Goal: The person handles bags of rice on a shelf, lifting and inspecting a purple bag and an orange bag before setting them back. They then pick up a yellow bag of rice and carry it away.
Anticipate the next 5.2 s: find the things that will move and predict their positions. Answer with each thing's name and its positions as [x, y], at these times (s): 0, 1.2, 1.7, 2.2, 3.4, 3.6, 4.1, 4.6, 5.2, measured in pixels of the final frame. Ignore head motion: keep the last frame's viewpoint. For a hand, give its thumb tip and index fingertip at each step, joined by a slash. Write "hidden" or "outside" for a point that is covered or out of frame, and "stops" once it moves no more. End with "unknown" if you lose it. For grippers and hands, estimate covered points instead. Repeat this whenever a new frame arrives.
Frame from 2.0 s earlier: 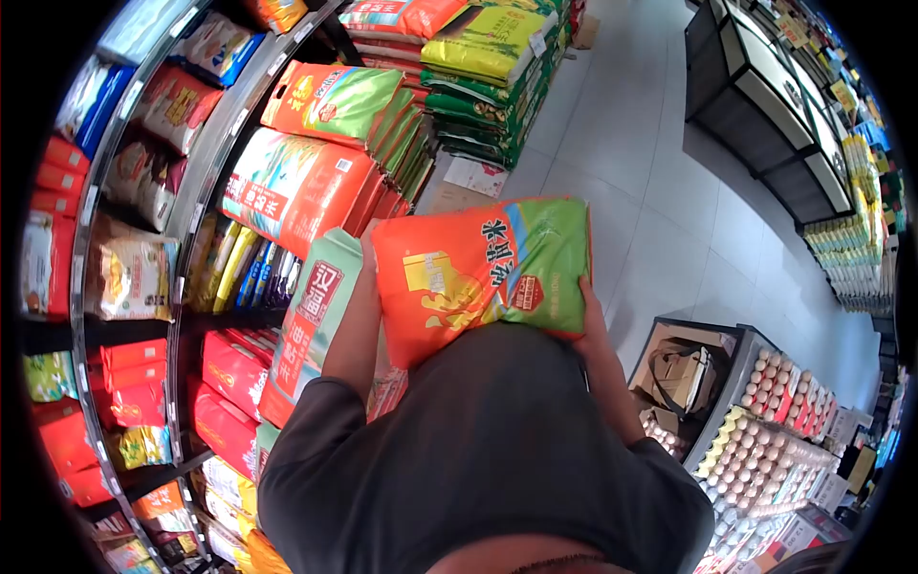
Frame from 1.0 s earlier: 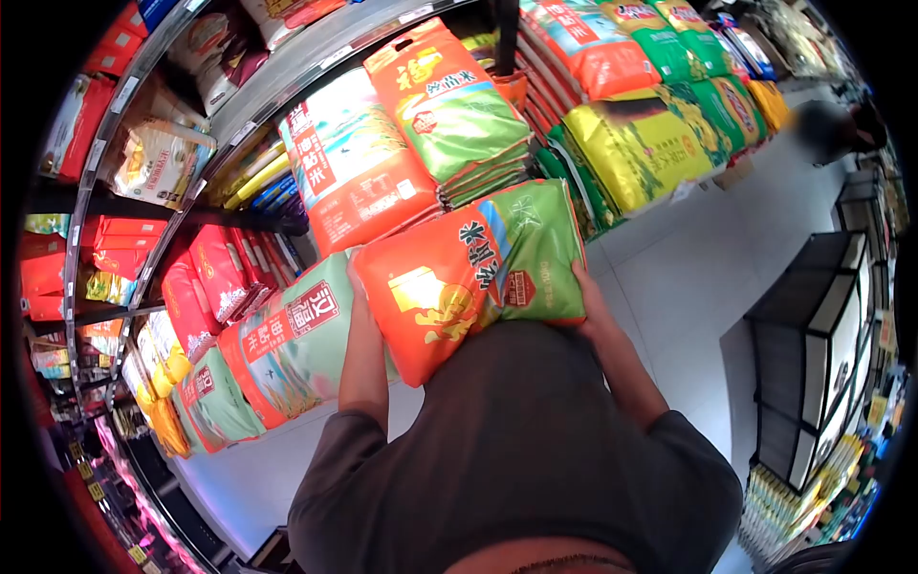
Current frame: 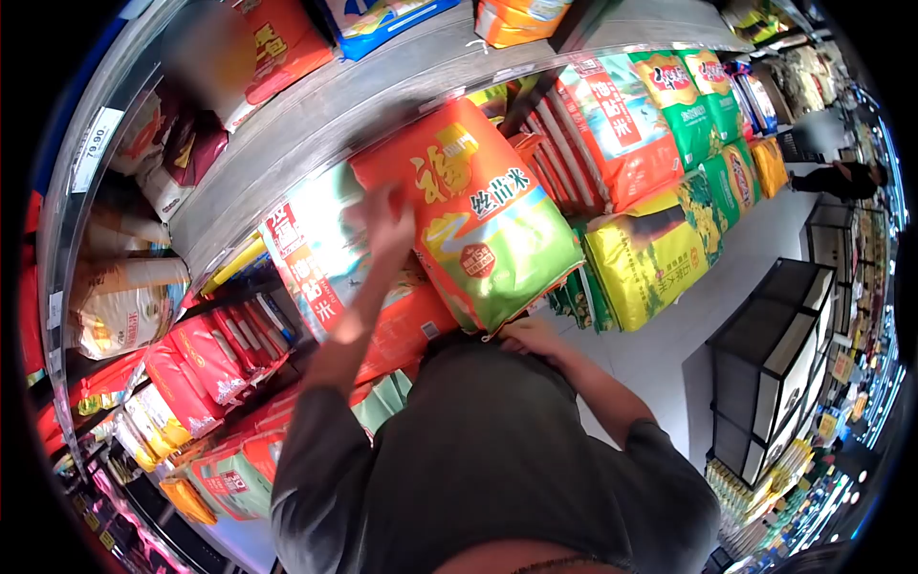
orange and green rice bag: [470, 212] [470, 219] [467, 218] [470, 222] [468, 237] stops
left hand: [410, 199]/[401, 183] [463, 277]/[436, 281] [446, 297]/[441, 295] [449, 301]/[444, 299] [477, 499]/[474, 490] [457, 516]/[454, 509] outside outside outside
right hand: [512, 308]/[509, 319] [541, 224]/[546, 224] [545, 232]/[546, 233] [548, 233]/[546, 234] [480, 407]/[475, 402] [452, 447]/[454, 440] outside outside outside

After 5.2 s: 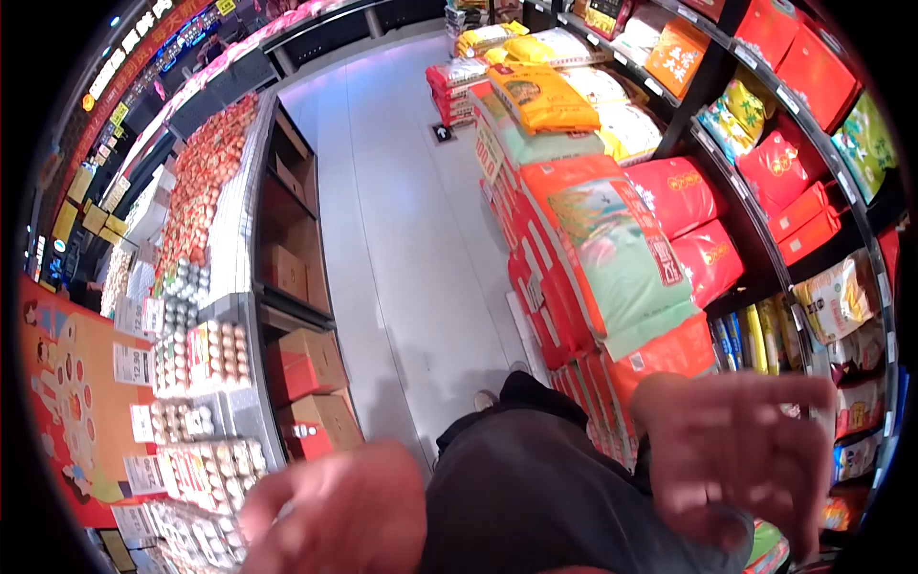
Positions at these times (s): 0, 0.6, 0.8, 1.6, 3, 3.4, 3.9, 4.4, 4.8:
left hand: outside [439, 275]/[441, 270] [438, 260]/[440, 259] [436, 161]/[440, 164] [489, 64]/[490, 68] [511, 65]/[515, 66] [521, 60]/[519, 67] [532, 66]/[527, 72] [518, 67]/[517, 72]
right hand: [735, 530]/[806, 527] [644, 260]/[662, 255] [648, 257]/[667, 255] [622, 264]/[637, 269] [573, 139]/[566, 142] [572, 139]/[567, 144] [586, 144]/[580, 151] [589, 139]/[576, 149] [572, 132]/[557, 148]

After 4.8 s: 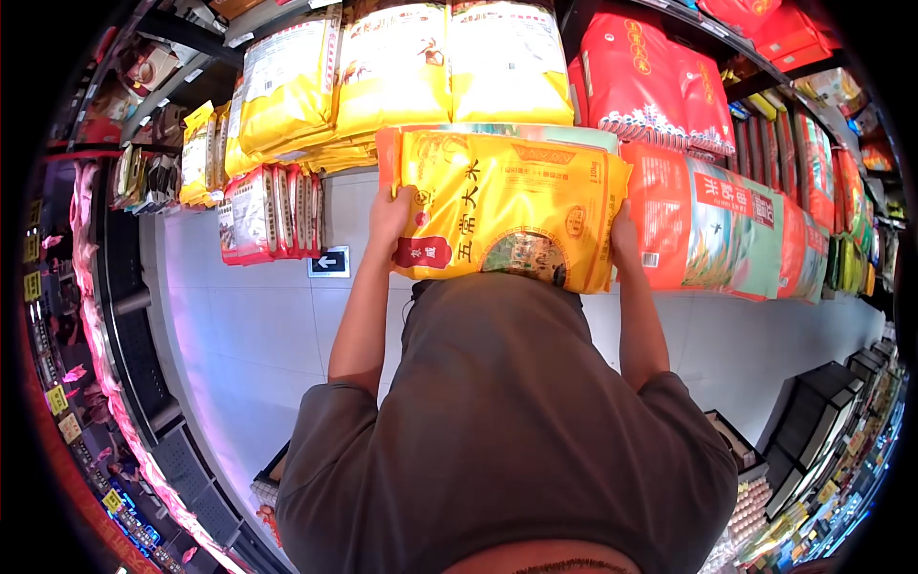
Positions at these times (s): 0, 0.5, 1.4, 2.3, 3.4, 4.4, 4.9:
yellow rice bag: [506, 208] [502, 210] [511, 217] [550, 295] [751, 353] [817, 357] [829, 351]
left hand: [410, 184]/[408, 186] [375, 168]/[390, 167] [432, 151]/[440, 157] [507, 230]/[511, 217] [768, 305]/[765, 298] [837, 328]/[834, 320] [847, 327]/[844, 322]
right hand: [626, 194]/[606, 213] [602, 261]/[591, 269] [611, 248]/[589, 242] [593, 360]/[581, 351] [738, 410]/[725, 399] [804, 394]/[798, 385] [817, 384]/[810, 377]

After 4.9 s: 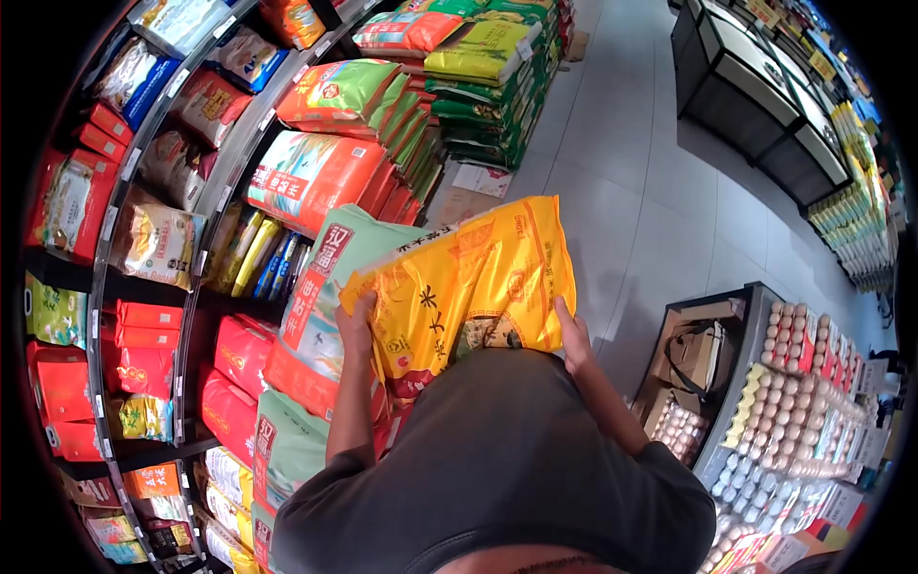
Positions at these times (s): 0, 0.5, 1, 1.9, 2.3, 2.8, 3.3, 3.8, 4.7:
yellow rice bag: [462, 291] [496, 140] [527, 79] [581, 10] outside outside outside outside outside
left hand: [368, 289]/[372, 282] [419, 124]/[424, 125] [466, 57]/[467, 62] outside outside outside outside outside outside
right hand: [559, 296]/[548, 301] [581, 154]/[572, 172] [593, 88]/[586, 106] [622, 19]/[619, 34] [627, 1]/[623, 13] outside outside outside outside

